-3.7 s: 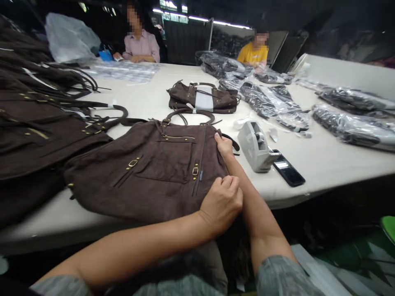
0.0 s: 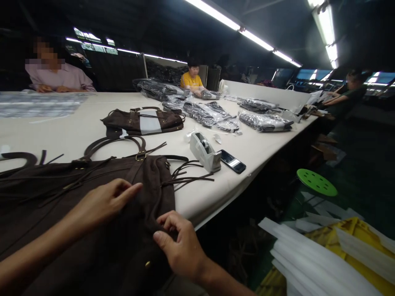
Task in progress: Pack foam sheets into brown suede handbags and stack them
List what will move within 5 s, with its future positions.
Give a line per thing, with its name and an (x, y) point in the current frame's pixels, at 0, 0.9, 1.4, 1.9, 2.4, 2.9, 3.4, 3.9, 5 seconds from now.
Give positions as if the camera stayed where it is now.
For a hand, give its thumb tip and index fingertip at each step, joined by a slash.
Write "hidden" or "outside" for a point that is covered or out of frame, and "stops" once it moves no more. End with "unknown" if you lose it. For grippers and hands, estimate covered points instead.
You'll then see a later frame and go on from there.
brown suede handbag: (77, 230) (110, 189) (157, 175) (110, 199) (79, 209) (72, 217) (69, 223) (67, 240) (92, 212)
right hand: (154, 239)/(163, 241) (159, 169)/(161, 165) (163, 171)/(162, 168) (170, 160)/(167, 158) (148, 209)/(143, 209) (156, 193)/(151, 195) (161, 167)/(159, 174) (153, 166)/(158, 170) unknown

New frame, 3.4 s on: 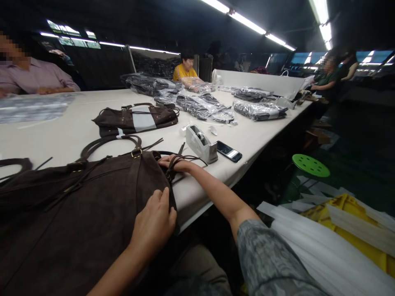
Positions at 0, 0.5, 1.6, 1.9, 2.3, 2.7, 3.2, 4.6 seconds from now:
brown suede handbag: (74, 218) (75, 233) (95, 206) (77, 214) (87, 211) (106, 195) (122, 190) (120, 169)
left hand: (168, 207)/(167, 189) (166, 229)/(174, 209) (192, 197)/(188, 177) (194, 206)/(191, 177) (174, 182)/(182, 173) (176, 174)/(179, 175) (164, 159)/(165, 168) (175, 166)/(183, 168)

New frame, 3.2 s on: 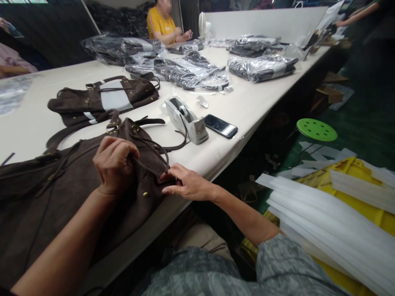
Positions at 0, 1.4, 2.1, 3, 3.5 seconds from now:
brown suede handbag: (65, 201) (86, 165) (76, 183) (99, 180) (100, 175)
left hand: (127, 148)/(134, 159) (155, 152)/(167, 152) (135, 137)/(146, 135) (138, 130)/(138, 130) (147, 132)/(142, 131)

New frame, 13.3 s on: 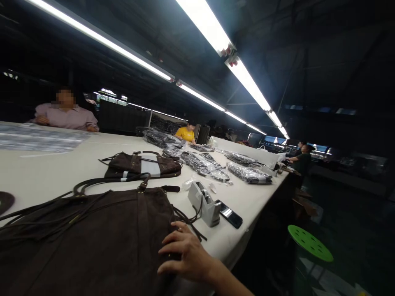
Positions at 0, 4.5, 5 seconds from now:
brown suede handbag: (90, 243) (74, 257) (88, 247)
right hand: (158, 268)/(159, 251) (166, 219)/(172, 218) (168, 225)/(165, 215)

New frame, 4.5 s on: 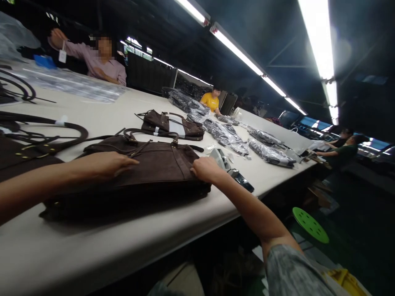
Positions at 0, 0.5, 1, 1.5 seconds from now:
brown suede handbag: (133, 175) (139, 173) (142, 174) (132, 174)
right hand: (192, 169)/(196, 170) (192, 175)/(189, 167) (188, 197)/(182, 174) (190, 178)/(185, 171)

